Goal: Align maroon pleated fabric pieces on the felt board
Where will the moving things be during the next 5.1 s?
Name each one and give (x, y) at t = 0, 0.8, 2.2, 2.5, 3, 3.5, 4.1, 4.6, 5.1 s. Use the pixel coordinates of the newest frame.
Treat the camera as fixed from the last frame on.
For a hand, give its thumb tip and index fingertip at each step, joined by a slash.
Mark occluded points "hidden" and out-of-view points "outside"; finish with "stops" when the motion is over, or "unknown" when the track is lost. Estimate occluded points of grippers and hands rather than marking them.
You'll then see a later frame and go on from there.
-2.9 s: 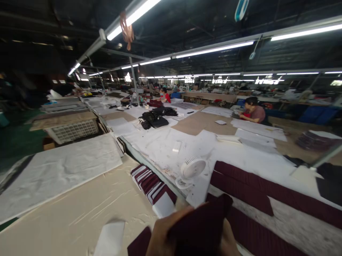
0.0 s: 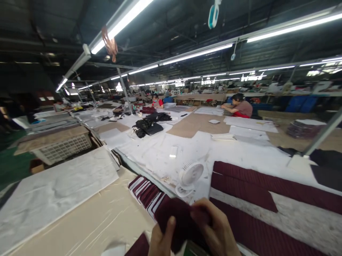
stack of maroon fabric pieces: (182, 222) (180, 226) (173, 228) (173, 226) (165, 226) (163, 225) (166, 227) (166, 230) (162, 232)
left hand: (176, 218)/(177, 209) (167, 209)/(167, 199) (141, 211)/(169, 201) (143, 209)/(169, 201) (133, 206)/(158, 198) (131, 209)/(157, 198) (134, 216)/(158, 201) (158, 225)/(159, 204) (152, 223)/(152, 203)
right hand: (191, 214)/(187, 211) (190, 203)/(189, 194) (177, 222)/(174, 213) (176, 220)/(174, 215) (179, 224)/(171, 215) (177, 212)/(172, 202) (172, 214)/(169, 207) (173, 213)/(168, 203) (182, 215)/(182, 208)

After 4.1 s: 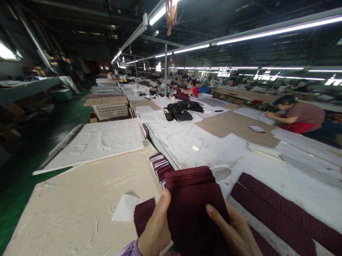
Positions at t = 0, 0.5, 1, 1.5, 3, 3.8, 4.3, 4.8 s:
stack of maroon fabric pieces: (195, 211) (196, 215) (191, 214) (194, 221) (189, 209) (189, 215) (189, 214) (191, 213)
left hand: (169, 187)/(189, 185) (190, 206)/(190, 188) (184, 201)/(181, 184) (187, 210)/(190, 197) (183, 198)/(184, 191) (182, 199)/(184, 191) (181, 200)/(184, 192) (164, 180)/(183, 179)
right hand: (206, 205)/(198, 196) (209, 205)/(200, 192) (216, 211)/(215, 204) (207, 210)/(207, 198) (203, 207)/(201, 215) (209, 208)/(208, 194) (200, 214)/(193, 197) (200, 207)/(192, 199)

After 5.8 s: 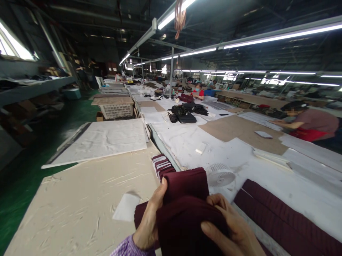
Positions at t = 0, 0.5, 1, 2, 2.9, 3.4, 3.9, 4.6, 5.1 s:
stack of maroon fabric pieces: (190, 213) (193, 214) (193, 214) (186, 216) (192, 231) (188, 218) (189, 214) (187, 217) (194, 217)
left hand: (165, 178)/(181, 176) (165, 179)/(186, 178) (185, 211)/(187, 190) (178, 201)/(178, 189) (187, 219)/(192, 208) (179, 203)/(181, 197) (182, 204)/(183, 196) (181, 206)/(186, 200) (169, 189)/(182, 186)
right hand: (203, 216)/(201, 219) (203, 208)/(194, 202) (203, 206)/(193, 204) (205, 212)/(202, 222) (202, 215)/(202, 205) (204, 226)/(196, 213) (202, 217)/(191, 206) (203, 216)/(200, 199) (201, 212)/(194, 203)

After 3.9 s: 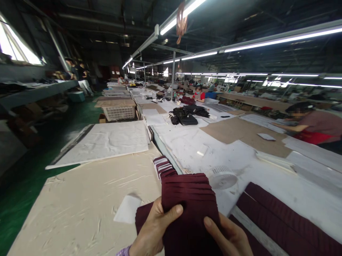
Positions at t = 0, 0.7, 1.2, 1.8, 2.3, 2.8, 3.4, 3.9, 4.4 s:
stack of maroon fabric pieces: (190, 215) (188, 218) (195, 218) (194, 218) (195, 219) (192, 222) (185, 216) (184, 217) (183, 221)
left hand: (184, 205)/(185, 197) (183, 207)/(188, 201) (171, 190)/(183, 187) (167, 188)/(183, 184) (167, 192)/(188, 194) (183, 208)/(187, 198) (180, 210)/(188, 208) (179, 208)/(189, 209) (178, 211)/(189, 212)
right hand: (203, 217)/(192, 207) (204, 217)/(201, 200) (202, 213)/(196, 205) (204, 214)/(195, 211) (202, 211)/(193, 209) (217, 205)/(208, 195) (197, 205)/(208, 224) (195, 211)/(213, 230) (195, 214)/(214, 235)

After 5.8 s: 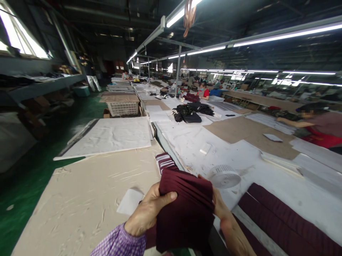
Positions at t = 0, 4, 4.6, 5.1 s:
left hand: (179, 194)/(182, 186) (170, 190)/(183, 184) (172, 200)/(179, 182) (180, 197)/(177, 182)
right hand: (212, 212)/(196, 187) (203, 207)/(200, 202) (204, 203)/(199, 190) (223, 214)/(219, 198)

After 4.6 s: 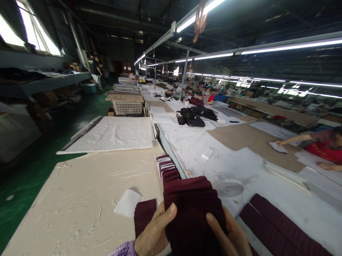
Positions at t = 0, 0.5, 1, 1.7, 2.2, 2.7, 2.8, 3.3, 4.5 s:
stack of maroon fabric pieces: (193, 216) (189, 214) (188, 219) (188, 219) (204, 216) outside outside outside outside
left hand: (175, 207)/(182, 188) (183, 204)/(180, 188) (180, 213)/(176, 194) (181, 208)/(179, 193) (194, 204)/(187, 188) (228, 232)/(224, 221) (236, 233)/(232, 231) (252, 238)/(236, 219) (244, 232)/(235, 216)
right hand: (207, 212)/(202, 198) (230, 228)/(225, 209) unknown

